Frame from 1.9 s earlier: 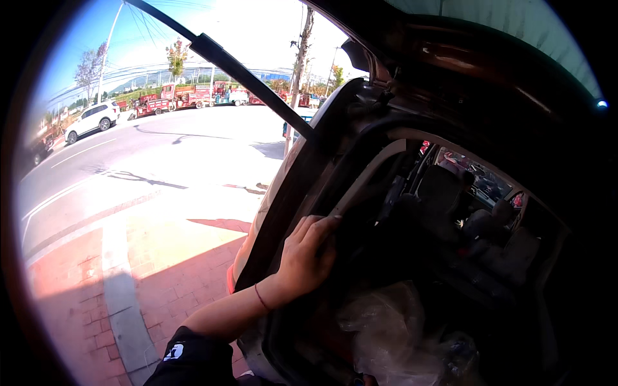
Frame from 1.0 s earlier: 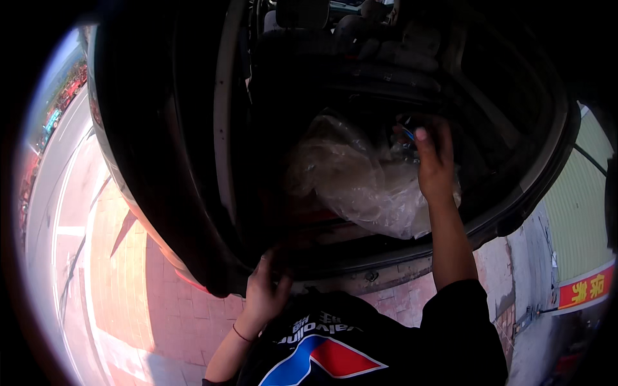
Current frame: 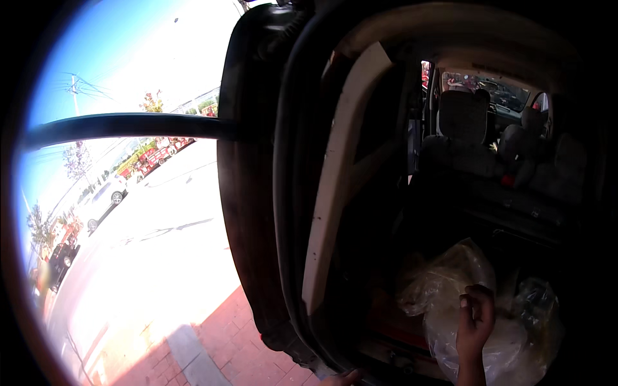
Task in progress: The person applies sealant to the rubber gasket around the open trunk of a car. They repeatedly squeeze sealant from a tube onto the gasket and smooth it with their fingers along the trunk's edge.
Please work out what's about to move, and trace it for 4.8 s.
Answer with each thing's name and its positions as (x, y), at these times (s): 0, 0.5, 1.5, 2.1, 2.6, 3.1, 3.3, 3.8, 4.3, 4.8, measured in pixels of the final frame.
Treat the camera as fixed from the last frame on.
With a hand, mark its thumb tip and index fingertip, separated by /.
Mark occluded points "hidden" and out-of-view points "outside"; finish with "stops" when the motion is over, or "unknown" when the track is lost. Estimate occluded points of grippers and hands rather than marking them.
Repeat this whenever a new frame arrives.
left hand: outside/(370, 365) (298, 242)/(283, 166) (295, 43)/(291, 35) (286, 65)/(275, 63) (293, 55)/(280, 53) (299, 50)/(279, 54) (309, 48)/(283, 52) (296, 49)/(285, 52) (304, 52)/(283, 54) (312, 47)/(287, 52)
right hand: (465, 301)/(469, 292) (333, 40)/(328, 25) (327, 34)/(331, 34) (308, 17)/(310, 26) (309, 17)/(296, 26) (315, 16)/(302, 28) (308, 15)/(299, 24) (310, 20)/(306, 25) (312, 25)/(307, 26) (308, 19)/(303, 18)

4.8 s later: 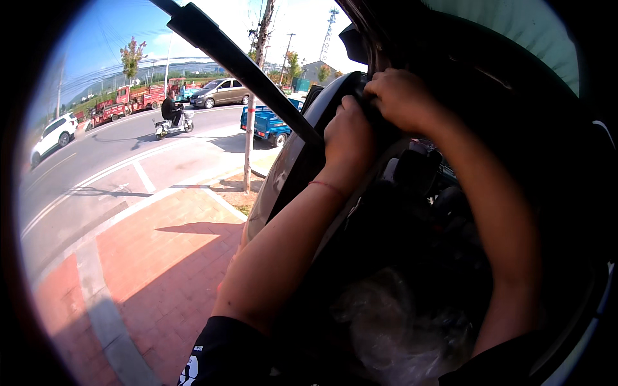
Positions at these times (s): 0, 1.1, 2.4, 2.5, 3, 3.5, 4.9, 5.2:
left hand: (370, 118)/(353, 110) (359, 116)/(346, 106) (351, 108)/(344, 103) (354, 110)/(345, 104) (360, 106)/(353, 98) (357, 102)/(348, 98) (301, 334)/(309, 317) (271, 348)/(276, 336)
right hand: (378, 99)/(373, 94) (381, 101)/(370, 102) (378, 99)/(362, 79) (376, 96)/(361, 75) (377, 106)/(358, 92) (373, 91)/(365, 89) (377, 106)/(375, 90) (376, 112)/(374, 92)

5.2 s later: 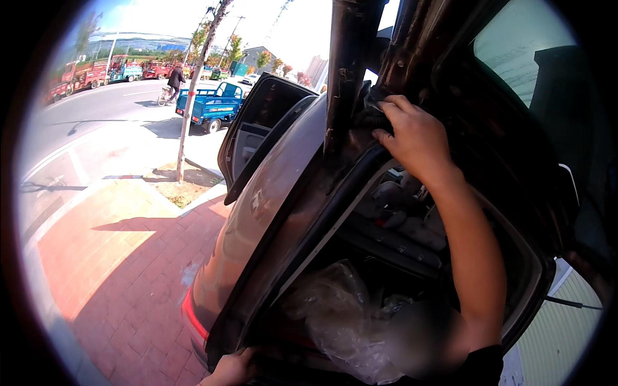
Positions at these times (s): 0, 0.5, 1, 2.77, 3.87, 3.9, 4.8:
roll of black tape: hidden hidden hidden (298, 364) (357, 328) (363, 327) (389, 349)
left hand: (257, 363)/(258, 349) (271, 358)/(277, 343) (401, 117)/(399, 106) (334, 311)/(333, 297) (343, 342)/(351, 324) (350, 337)/(359, 318) (304, 306)/(303, 301)
right hand: (382, 125)/(383, 105) (461, 195)/(462, 184) (335, 342)/(332, 340) outside (363, 338)/(361, 325) (366, 338)/(368, 322) (369, 362)/(387, 350)

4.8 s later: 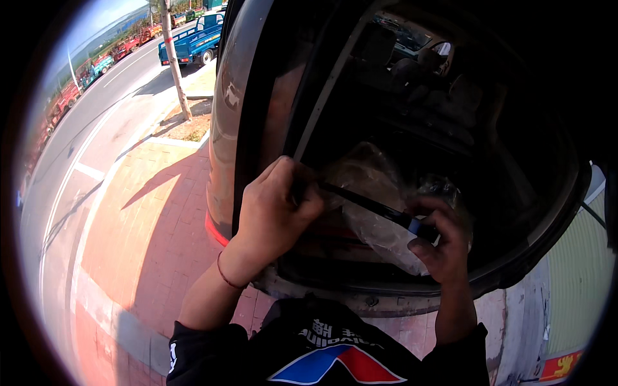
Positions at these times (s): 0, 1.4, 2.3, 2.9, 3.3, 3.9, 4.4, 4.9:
roll of black tape: (423, 230) (351, 257) hidden hidden hidden hidden hidden hidden
strip of black tape: (359, 200) (326, 269) (337, 236) (357, 242) (388, 217) outside hidden hidden
left hand: (311, 181)/(308, 175) (326, 277)/(334, 274) (333, 251)/(346, 241) (344, 245)/(359, 235) (330, 211)/(358, 198) outside (368, 29)/(367, 4) (373, 33)/(372, 14)
right hand: (400, 248)/(422, 231) (349, 262)/(352, 255) (361, 268)/(330, 233) (361, 254)/(353, 243) (386, 228)/(383, 214) (457, 1)/outside outside outside

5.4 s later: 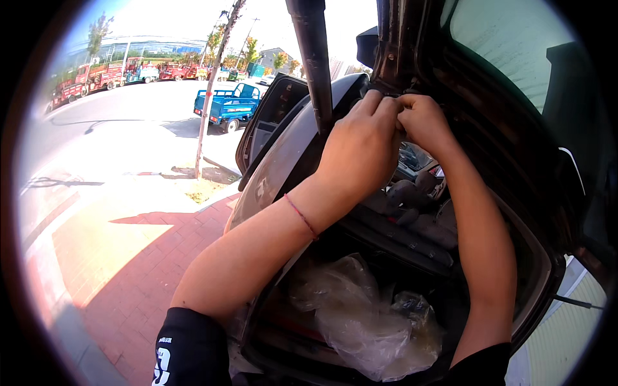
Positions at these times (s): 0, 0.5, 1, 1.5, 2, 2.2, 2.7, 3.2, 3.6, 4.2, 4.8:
left hand: (386, 134)/(397, 109) (353, 91)/(358, 90) (352, 101)/(364, 82) (353, 96)/(362, 78) (352, 98)/(364, 82) (353, 97)/(366, 84) (346, 67)/(345, 74) (351, 85)/(346, 84) (361, 85)/(355, 79) (362, 85)/(383, 73) (369, 92)/(366, 88)
right hand: (395, 107)/(393, 112) (383, 100)/(378, 108) (375, 100)/(375, 106) (354, 101)/(354, 95) (354, 107)/(356, 112) (359, 99)/(358, 104) (372, 95)/(371, 91) (362, 98)/(363, 95) (364, 98)/(360, 90) (371, 80)/(363, 82) (371, 79)/(362, 82)

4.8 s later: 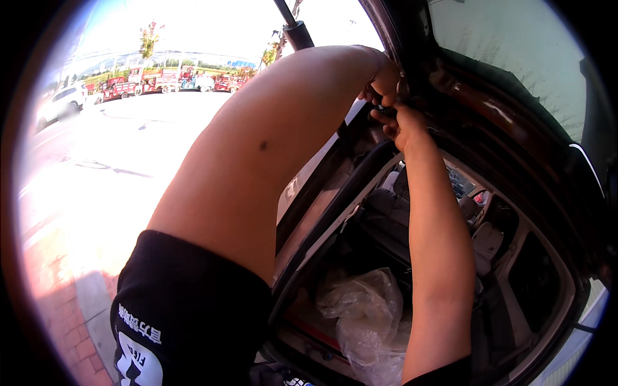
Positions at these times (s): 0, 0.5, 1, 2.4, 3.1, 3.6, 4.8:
left hand: (388, 106)/(388, 104) (392, 130)/(390, 121) (397, 114)/(394, 117) (306, 313)/(313, 289) (273, 348)/(281, 342) (246, 346)/(251, 342) (240, 355)/(245, 351)
right hand: (392, 96)/(386, 99) (387, 115)/(391, 118) (386, 120)/(390, 121) (396, 103)/(396, 109) (393, 89)/(391, 105) (390, 94)/(391, 107) (391, 110)/(389, 115)

